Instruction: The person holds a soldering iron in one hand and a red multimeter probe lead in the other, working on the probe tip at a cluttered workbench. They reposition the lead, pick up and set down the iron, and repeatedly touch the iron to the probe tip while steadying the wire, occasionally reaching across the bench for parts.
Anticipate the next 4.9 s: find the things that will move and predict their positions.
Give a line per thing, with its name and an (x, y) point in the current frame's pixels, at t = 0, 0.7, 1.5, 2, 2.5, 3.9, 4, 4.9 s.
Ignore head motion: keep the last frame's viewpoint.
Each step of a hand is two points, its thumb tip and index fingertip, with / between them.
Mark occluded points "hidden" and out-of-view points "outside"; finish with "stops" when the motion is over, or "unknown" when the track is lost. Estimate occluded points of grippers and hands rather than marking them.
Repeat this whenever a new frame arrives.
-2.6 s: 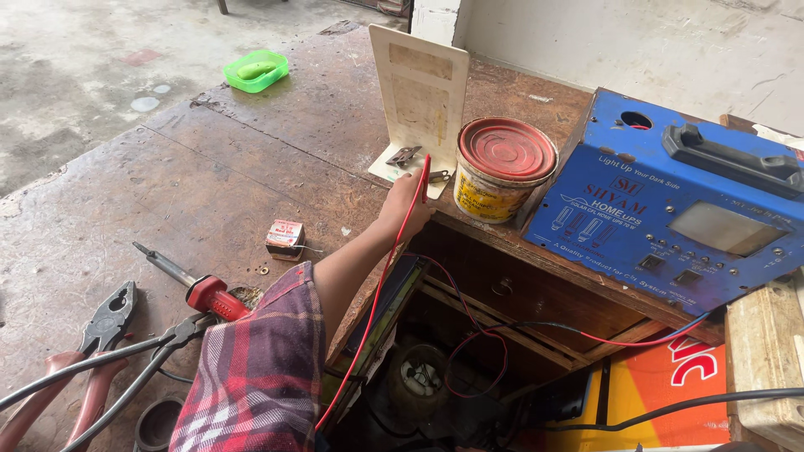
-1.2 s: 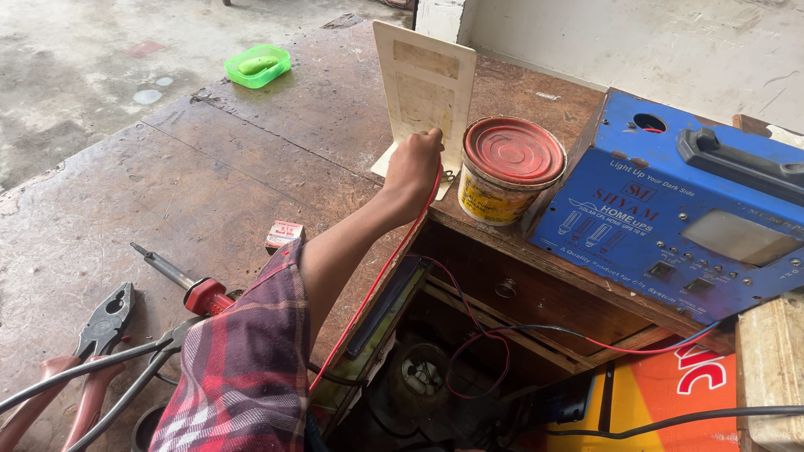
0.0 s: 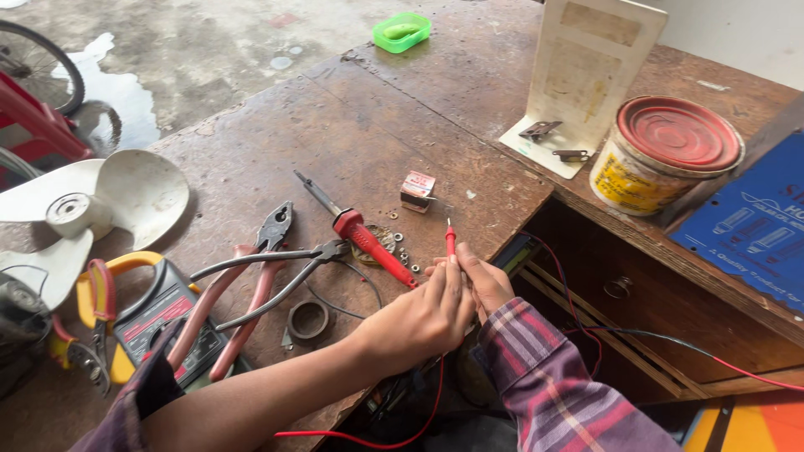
red multimeter probe lead: (451, 247) (458, 242) (453, 270) (442, 272) (441, 272) (443, 268) (444, 268) (448, 276)
left hand: (446, 306)/(454, 271) (448, 304)/(455, 289) (438, 215)/(431, 210) (427, 213)/(425, 206) (431, 221)/(423, 206) (391, 249)/(362, 284) (391, 248)/(362, 283) (385, 247)/(380, 269)
right hand: (471, 248)/(446, 261) (454, 264)/(447, 253) (447, 267)/(447, 239) (442, 232)/(436, 229) (437, 234)/(432, 230) (435, 231)/(431, 232) (437, 232)/(433, 233) (439, 238)/(436, 240)

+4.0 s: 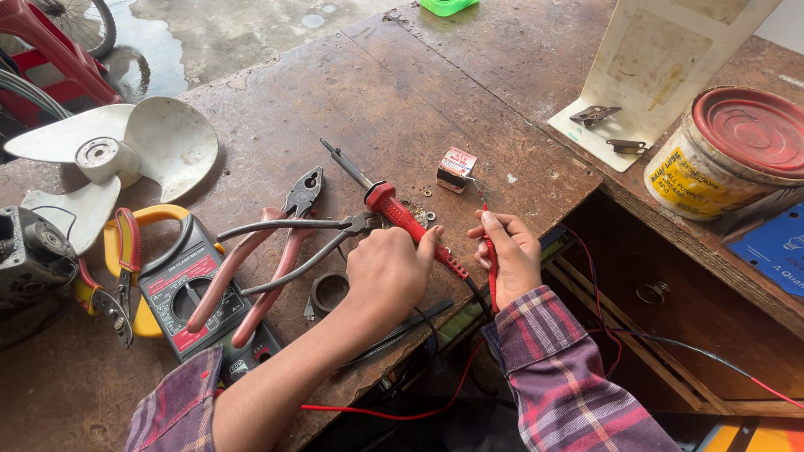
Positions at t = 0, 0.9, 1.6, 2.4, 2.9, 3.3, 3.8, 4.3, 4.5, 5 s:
red multimeter probe lead: (491, 256) (495, 266) (499, 246) (518, 254) (513, 254) (512, 256) (508, 255) (507, 255) (508, 255) (508, 247)
red-handled soldering iron: (381, 198) (382, 198) (347, 136) (406, 267) stops
left hand: (440, 230)/(402, 263) (432, 228)/(422, 250) (338, 210)/(313, 194) (352, 330)/(390, 267) (353, 335)/(387, 278) (354, 331)/(387, 271) (347, 323)/(377, 266) (346, 332)/(382, 268) (348, 331)/(381, 270) (349, 326)/(382, 263)
right hand: (489, 216)/(482, 216) (491, 223)/(486, 225) (493, 225)/(490, 229) (492, 235)/(493, 241) (488, 237)/(491, 241) (486, 238)/(491, 241) (483, 238)/(488, 243) (480, 239)/(487, 243) (479, 239)/(485, 242) (485, 238)/(491, 236)

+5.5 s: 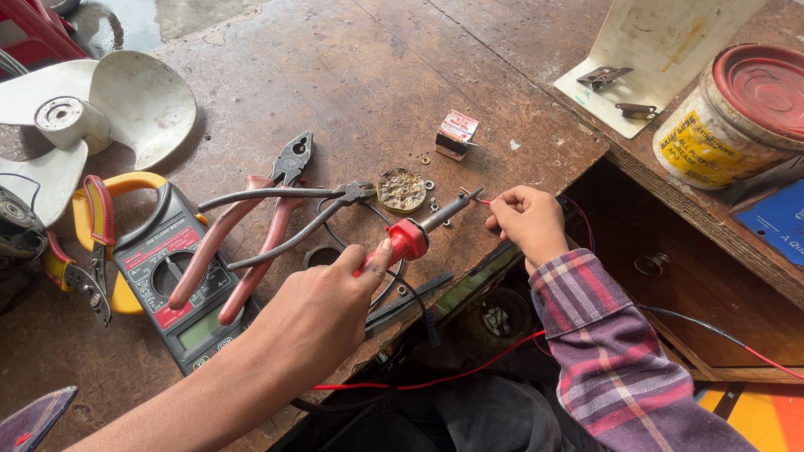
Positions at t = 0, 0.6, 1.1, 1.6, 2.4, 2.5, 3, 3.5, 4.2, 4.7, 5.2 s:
left hand: (349, 308)/(381, 244) (347, 311)/(378, 256) (353, 311)/(383, 244) (362, 319)/(386, 247) (367, 311)/(383, 253) (364, 315)/(384, 249) (370, 309)/(387, 256) (363, 312)/(390, 238) (369, 316)/(388, 259) (378, 318)/(390, 263) (369, 307)/(388, 253)

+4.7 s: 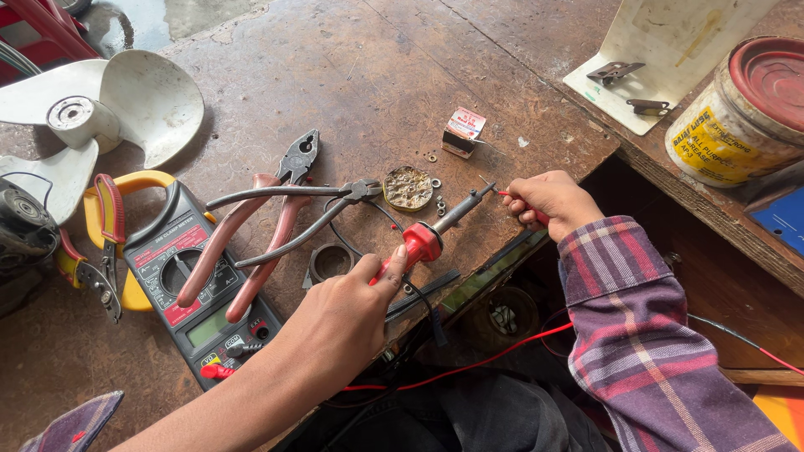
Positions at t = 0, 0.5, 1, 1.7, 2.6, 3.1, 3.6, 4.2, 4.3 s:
left hand: (384, 317)/(396, 263) (375, 307)/(394, 252) (381, 308)/(407, 240) (387, 313)/(408, 248) (394, 319)/(410, 253) (382, 331)/(404, 255) (391, 333)/(407, 260) stops

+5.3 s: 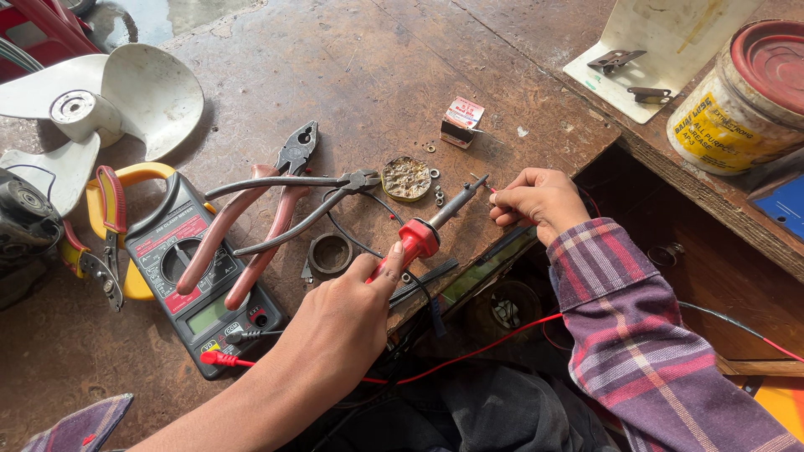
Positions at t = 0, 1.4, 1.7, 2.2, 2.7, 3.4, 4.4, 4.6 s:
red multimeter probe lead: (523, 212) (538, 225) (535, 224) (531, 219) (532, 221) (530, 221) (536, 213) (537, 213)
red-handled soldering iron: (418, 240) (410, 223) (413, 218) (421, 233) stops
left hand: (383, 314)/(397, 239) (369, 300)/(387, 227) (370, 296)/(388, 223) (372, 304)/(401, 233) (377, 301)/(406, 234) (378, 305)/(403, 235) (372, 300)/(402, 233) (375, 297)/(404, 230)
right hand: (497, 194)/(506, 194) (519, 185)/(507, 191) (514, 193)/(514, 190) (506, 200)/(507, 196) (504, 199)/(505, 196) (504, 200)/(504, 198) (506, 191)/(505, 193) (507, 189)/(506, 193)

